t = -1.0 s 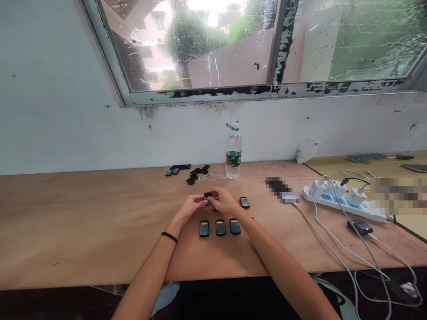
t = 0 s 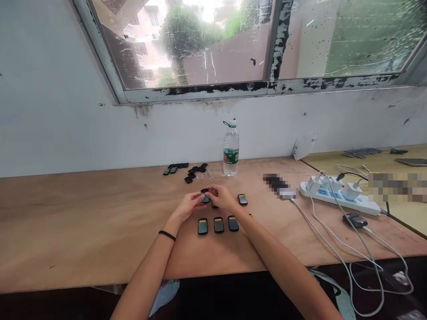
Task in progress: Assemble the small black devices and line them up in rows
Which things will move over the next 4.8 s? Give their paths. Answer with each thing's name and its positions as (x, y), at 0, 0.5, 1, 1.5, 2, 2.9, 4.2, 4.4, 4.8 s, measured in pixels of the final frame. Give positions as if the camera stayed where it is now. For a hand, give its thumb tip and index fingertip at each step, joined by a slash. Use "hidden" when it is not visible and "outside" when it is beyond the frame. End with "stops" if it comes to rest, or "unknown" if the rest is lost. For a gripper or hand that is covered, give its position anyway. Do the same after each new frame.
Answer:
small black device with green board: (206, 196) (205, 194) (205, 194) (204, 195) (204, 197) (201, 206) stops
left hand: (207, 196)/(208, 195) (204, 193)/(205, 193) (207, 194)/(208, 193) (208, 196)/(207, 195) (207, 198)/(204, 198) (203, 207)/(204, 201) (203, 205)/(203, 199) (203, 205)/(202, 199) (203, 201)/(200, 196)
right hand: (206, 193)/(203, 190) (206, 191)/(207, 189) (207, 190)/(209, 190) (207, 197)/(205, 195) (206, 198)/(204, 198) (213, 191)/(210, 189) (208, 201)/(201, 199) (208, 201)/(200, 199) (220, 200)/(208, 198)

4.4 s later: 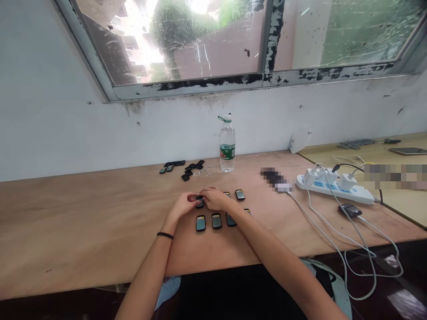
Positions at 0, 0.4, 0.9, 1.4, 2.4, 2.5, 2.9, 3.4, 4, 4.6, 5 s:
left hand: (200, 202)/(200, 196) (201, 198)/(198, 193) (214, 205)/(211, 203) (213, 206)/(211, 205) (214, 205)/(212, 205) (214, 205)/(212, 204) (203, 198)/(202, 192) (202, 206)/(202, 200) (199, 205)/(200, 200) (198, 201)/(199, 203) (205, 199)/(206, 200)
right hand: (205, 198)/(198, 197) (217, 197)/(206, 195) (217, 204)/(214, 200) (218, 205)/(215, 199) (218, 194)/(211, 196) (218, 195)/(211, 197) (213, 198)/(209, 196) (211, 205)/(209, 199) (212, 205)/(209, 199) (216, 200)/(212, 202) (217, 198)/(212, 201)

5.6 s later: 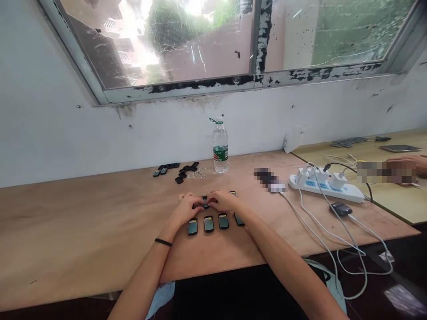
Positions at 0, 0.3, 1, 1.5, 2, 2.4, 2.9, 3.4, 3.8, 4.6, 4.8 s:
small black device with green board: (206, 202) (205, 202) (199, 193) (197, 190) (197, 191) (197, 191) (198, 190) (199, 194) (199, 195) (201, 197) (202, 198)
left hand: (203, 208)/(206, 205) (204, 207)/(206, 207) (202, 197)/(198, 197) (200, 196)/(199, 189) (196, 194)/(199, 188) (197, 195)/(199, 189) (200, 193)/(201, 188) (201, 195)/(201, 193) (203, 195)/(203, 195) (204, 197)/(201, 192) (204, 200)/(199, 191)
right hand: (211, 204)/(207, 205) (211, 202)/(208, 205) (203, 197)/(200, 196) (201, 193)/(202, 188) (206, 187)/(207, 184) (201, 192)/(205, 188) (201, 191)/(203, 190) (201, 195)/(202, 196) (200, 195)/(203, 199) (203, 197)/(203, 200) (204, 199)/(206, 191)

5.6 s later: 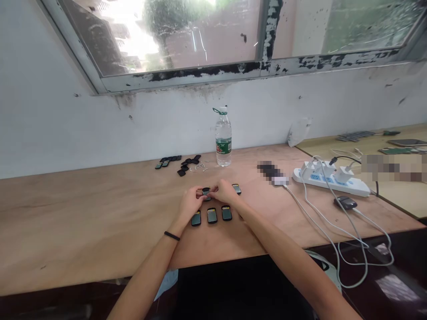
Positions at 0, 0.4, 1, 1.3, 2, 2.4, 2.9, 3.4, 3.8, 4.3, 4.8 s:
black plastic cover: (181, 172) (181, 172) (181, 172) (181, 172) (181, 173) (176, 169) (172, 170) (176, 171) (179, 175) stops
left hand: (205, 197)/(206, 189) (207, 197)/(210, 195) (206, 197)/(209, 195) (206, 197)/(209, 196) (185, 176)/(186, 176) (175, 168)/(174, 173) (168, 168)/(168, 174) (172, 169)/(171, 175) (176, 168)/(175, 174) (179, 169)/(178, 174) (179, 169)/(178, 173)

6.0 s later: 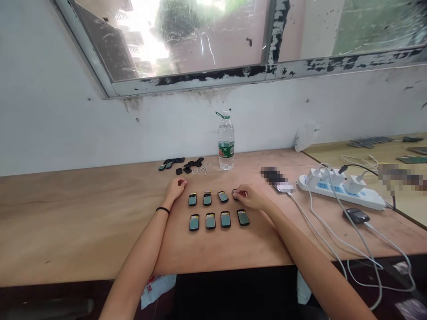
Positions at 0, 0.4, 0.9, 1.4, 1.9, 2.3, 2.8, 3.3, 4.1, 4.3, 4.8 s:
left hand: (188, 182)/(186, 183) (207, 183)/(207, 185) (227, 201)/(224, 201) (224, 203)/(226, 204) (222, 204)/(223, 208) (219, 204)/(219, 207) (219, 204)/(220, 208) (222, 205)/(222, 203) (219, 203)/(223, 202) (220, 203)/(222, 201) (230, 200)/(230, 201)
right hand: (235, 194)/(236, 199) (237, 192)/(231, 193) (240, 194)/(234, 196) (227, 201)/(228, 197) (226, 203)/(225, 196) (224, 203)/(222, 197) (224, 203)/(224, 196) (225, 191)/(222, 191) (227, 190)/(218, 189) (240, 189)/(229, 187) (241, 204)/(239, 196)

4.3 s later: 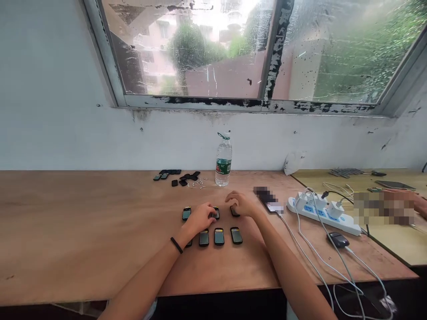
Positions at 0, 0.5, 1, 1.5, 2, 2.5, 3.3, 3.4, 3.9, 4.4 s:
small black device with green board: (189, 244) (189, 244) (189, 244) (189, 244) (189, 244) (189, 244) (187, 242) (187, 243) (178, 248) (177, 253)
left hand: (214, 219)/(217, 217) (226, 217)/(225, 218) (229, 222)/(229, 222) (229, 221)/(228, 222) (228, 219)/(229, 219) (229, 218)/(232, 218) (192, 236)/(194, 234) (190, 246)/(191, 239) (178, 252)/(184, 247) (178, 253)/(183, 249)
right hand: (235, 207)/(225, 204) (236, 221)/(234, 213) (234, 222)/(235, 214) (234, 209)/(231, 208) (232, 205)/(227, 206) (235, 206)/(227, 207) (223, 213)/(216, 213) (214, 221)/(205, 222) (191, 244)/(188, 240) (189, 247)/(186, 241)

